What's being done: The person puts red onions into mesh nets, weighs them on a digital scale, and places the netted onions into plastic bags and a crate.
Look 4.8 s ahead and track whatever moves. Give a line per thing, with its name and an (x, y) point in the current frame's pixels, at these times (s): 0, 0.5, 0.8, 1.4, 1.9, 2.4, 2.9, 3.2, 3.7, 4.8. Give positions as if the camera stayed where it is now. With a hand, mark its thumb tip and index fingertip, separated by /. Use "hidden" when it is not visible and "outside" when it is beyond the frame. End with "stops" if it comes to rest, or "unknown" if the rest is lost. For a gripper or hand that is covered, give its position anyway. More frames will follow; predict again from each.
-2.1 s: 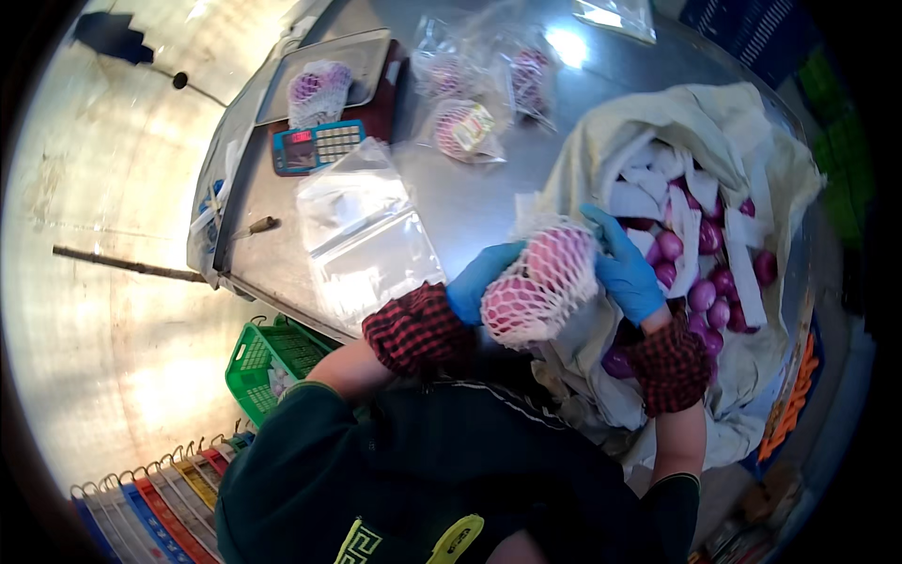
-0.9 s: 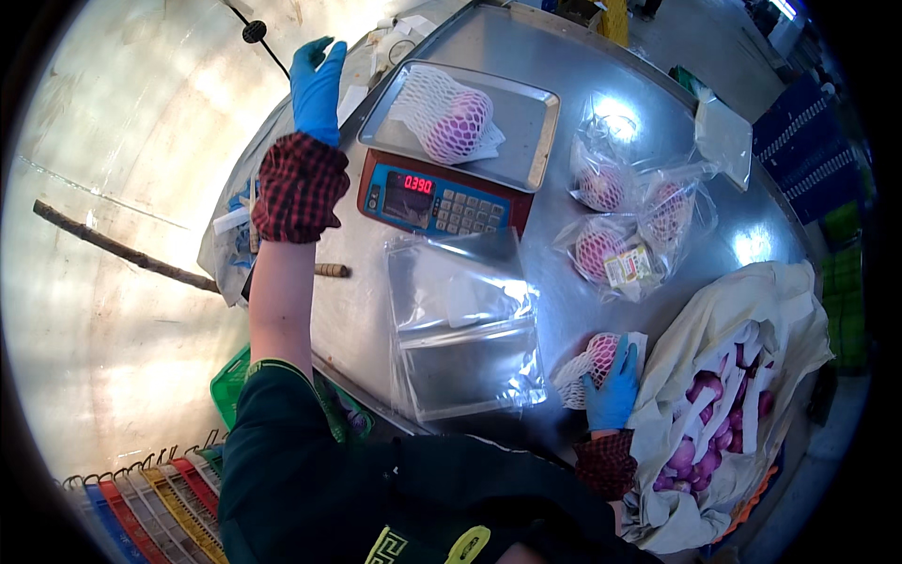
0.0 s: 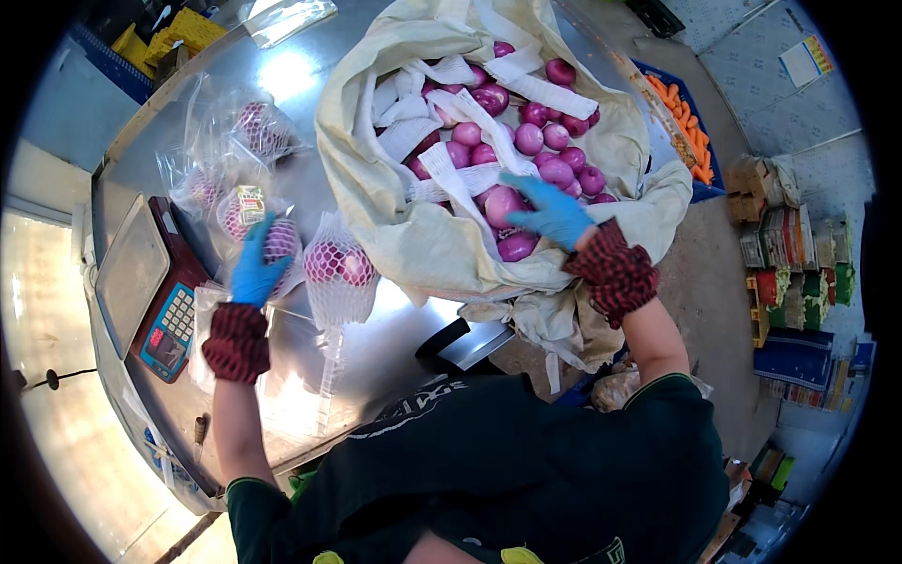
white foam mesh net for onions: (454, 190) (456, 201) (470, 189) (477, 254) (550, 278) (452, 281) (481, 238) (481, 305) (514, 288) (424, 283)
left hand: (286, 258)/(270, 215) (439, 179)/(427, 170) (460, 169)/(430, 158) (475, 205)/(482, 189) (515, 266)/(505, 244) (441, 273)/(458, 269) (426, 197)/(455, 197) (448, 278)/(474, 280) (479, 256)/(505, 257) (395, 251)/(422, 235)
right hand: (512, 220)/(507, 181) (517, 207)/(513, 161) (487, 185)/(497, 139) (502, 202)/(502, 180) (556, 232)/(543, 221) (509, 272)/(494, 251) (522, 216)/(520, 192) (528, 303)/(526, 264) (545, 279)/(551, 238) (444, 234)/(440, 206)

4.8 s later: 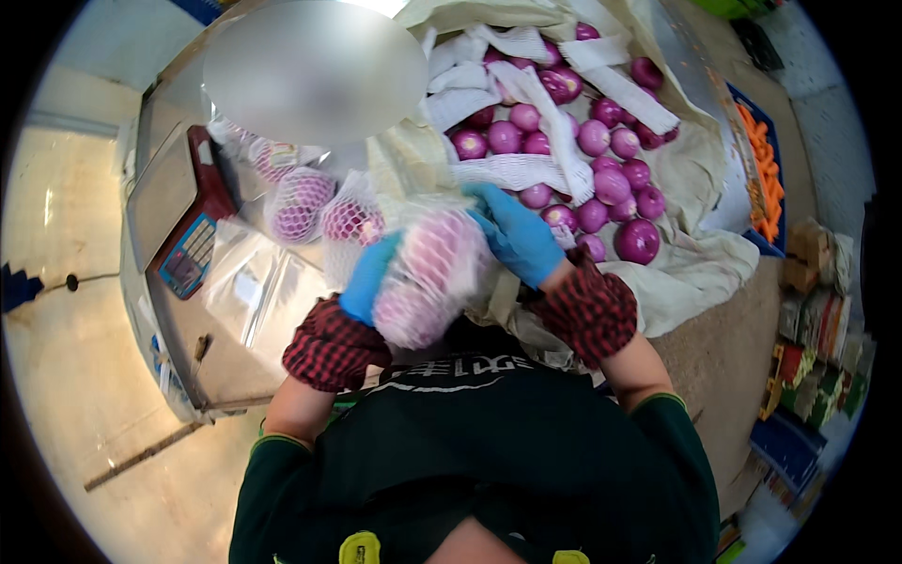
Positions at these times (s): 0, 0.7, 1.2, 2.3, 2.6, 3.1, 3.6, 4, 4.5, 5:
white foam mesh net for onions: (430, 275) (329, 145) stops
white foam mesh net for onions: (500, 173) (424, 173) (501, 290) (497, 321) (476, 293) (294, 262) (173, 184) (219, 251) (224, 227) (195, 237)
oval red onion: hidden hidden (555, 271) (521, 289) (496, 276) (278, 287) (182, 194) (175, 198) (175, 198) (266, 216)
left hand: (402, 238)/(438, 225) (452, 190)/(425, 141) (560, 211)/(574, 210) (487, 262)/(514, 253) (443, 244)/(483, 240) (251, 272)/(264, 251) (154, 198)/(157, 186) (198, 253)/(202, 237) (197, 238)/(196, 231) (181, 233)/(199, 210)
right hand: (468, 226)/(473, 192) (491, 253)/(484, 223) (611, 209)/(606, 181) (549, 337)/(556, 300) (522, 315)/(512, 291) (302, 259)/(301, 240) (185, 183)/(189, 169) (225, 239)/(224, 237) (232, 197)/(235, 199) (201, 222)/(214, 215)

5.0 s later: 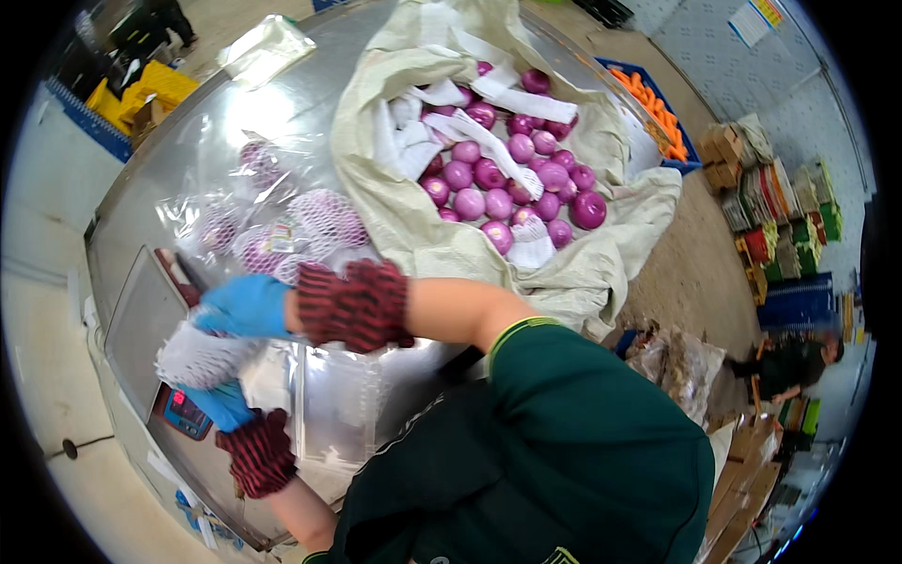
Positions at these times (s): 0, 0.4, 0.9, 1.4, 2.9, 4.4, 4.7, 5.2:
white foam mesh net for onions: (204, 352) (418, 311) (530, 264) (508, 323) (461, 359) stops
oval red onion: (287, 299) (443, 271) (552, 260) (529, 302) hidden hidden hidden hidden
large red onion: (588, 210) (588, 210) (588, 210) (588, 210) (233, 308) (191, 344) (364, 412) hidden
white foam mesh net for onions: hidden hidden hidden hidden (400, 386) (176, 341) (363, 405) (424, 377)
left hand: (182, 358)/(193, 330) (388, 254)/(438, 249) (528, 217)/(551, 216) (531, 253)/(543, 245) (364, 349)/(348, 332) (165, 368)/(159, 356) (332, 386)/(336, 371) (451, 250)/(458, 202)
right hand: (217, 326)/(224, 319) (502, 265)/(478, 264) (568, 222)/(564, 194) (559, 261)/(541, 251) (259, 324)/(215, 275) (181, 303)/(184, 309) (366, 360)/(352, 336) (496, 171)/(489, 153)

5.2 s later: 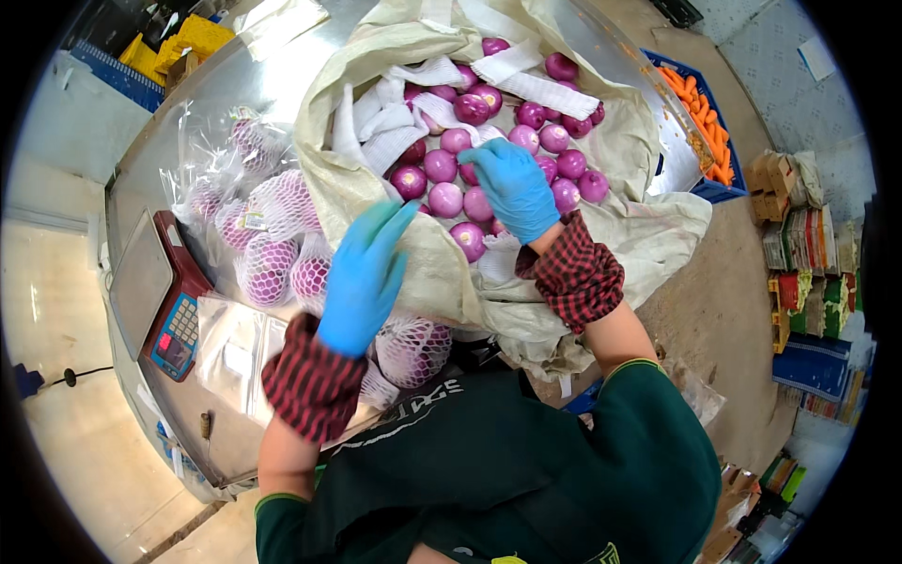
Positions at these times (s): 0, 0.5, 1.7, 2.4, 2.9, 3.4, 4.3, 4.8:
white foam mesh net for onions: (479, 138) (522, 221) (594, 294) (593, 148) (595, 170) (545, 87) (448, 262) (262, 240)
left hand: (397, 256)/(406, 207) (511, 205)/(516, 155) (569, 225)/(564, 234) (582, 126)/(586, 122) (576, 131)/(593, 131) (529, 52)/(551, 59) (393, 267)/(410, 246) (241, 246)/(222, 239)
right hand: (479, 169)/(472, 148) (534, 202)/(537, 168) (599, 187)/(590, 181) (598, 137)/(597, 111) (631, 151)/(617, 139) (560, 65)/(560, 60) (484, 219)/(465, 192) (499, 229)/(486, 220)

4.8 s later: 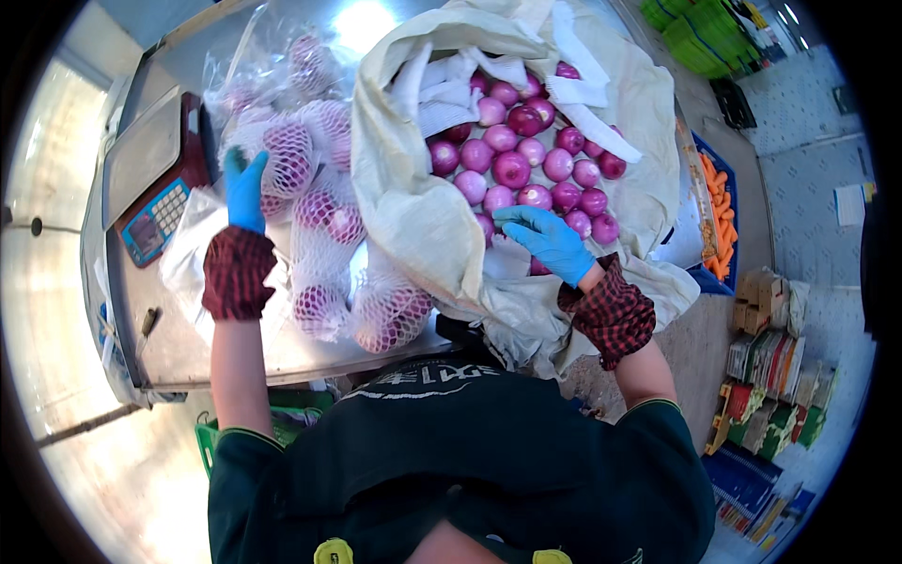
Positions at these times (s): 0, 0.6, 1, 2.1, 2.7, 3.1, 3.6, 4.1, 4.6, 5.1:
white foam mesh net for onions: hidden (553, 101) (543, 137) (535, 282) (540, 204) (509, 139) (528, 147) (527, 152) (506, 209) (164, 159)
left hand: (258, 151)/(242, 139) (508, 76)/(521, 70) (547, 126)/(552, 104) (525, 226)/(529, 230) (511, 177)/(520, 179) (493, 135)/(499, 133) (502, 126)/(524, 132) (506, 106)/(530, 121) (501, 163)/(523, 176) (145, 167)/(156, 143)
right hand: (511, 230)/(501, 218) (553, 104)/(562, 85) (563, 135)/(573, 98) (562, 225)/(561, 217) (561, 216)/(556, 210) (517, 134)/(513, 122) (565, 149)/(556, 144) (532, 133)/(545, 109) (529, 162)/(509, 160) (476, 108)/(472, 79)

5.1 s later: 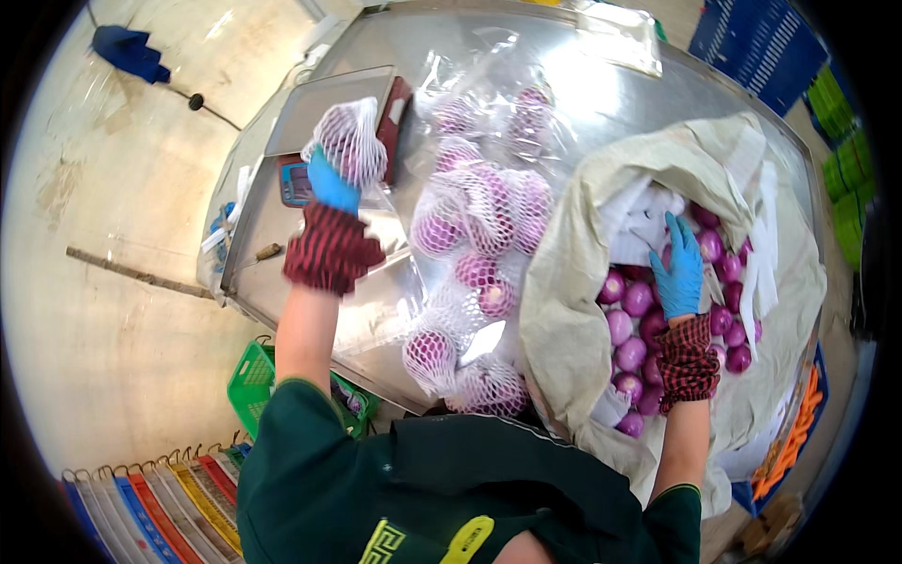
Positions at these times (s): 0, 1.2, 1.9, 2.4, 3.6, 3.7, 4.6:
white foam mesh net for onions: (351, 141) (341, 125) (341, 125) (341, 125) (341, 125) (341, 125) (262, 159)
white foam mesh net for onions: (651, 226) (630, 390) (661, 378) (641, 260) (527, 303) (518, 291) (311, 119)
left hand: (330, 139)/(348, 122) (648, 352)/(656, 342) (664, 347)/(671, 348) (651, 269)/(655, 274) (452, 184)/(444, 142) (430, 164)/(413, 118) (279, 164)/(292, 132)
right hand: (658, 251)/(668, 222) (662, 376)/(670, 355) (697, 342)/(688, 333) (657, 209)/(653, 191) (581, 295)/(522, 278) (565, 275)/(510, 263) (317, 157)/(348, 109)

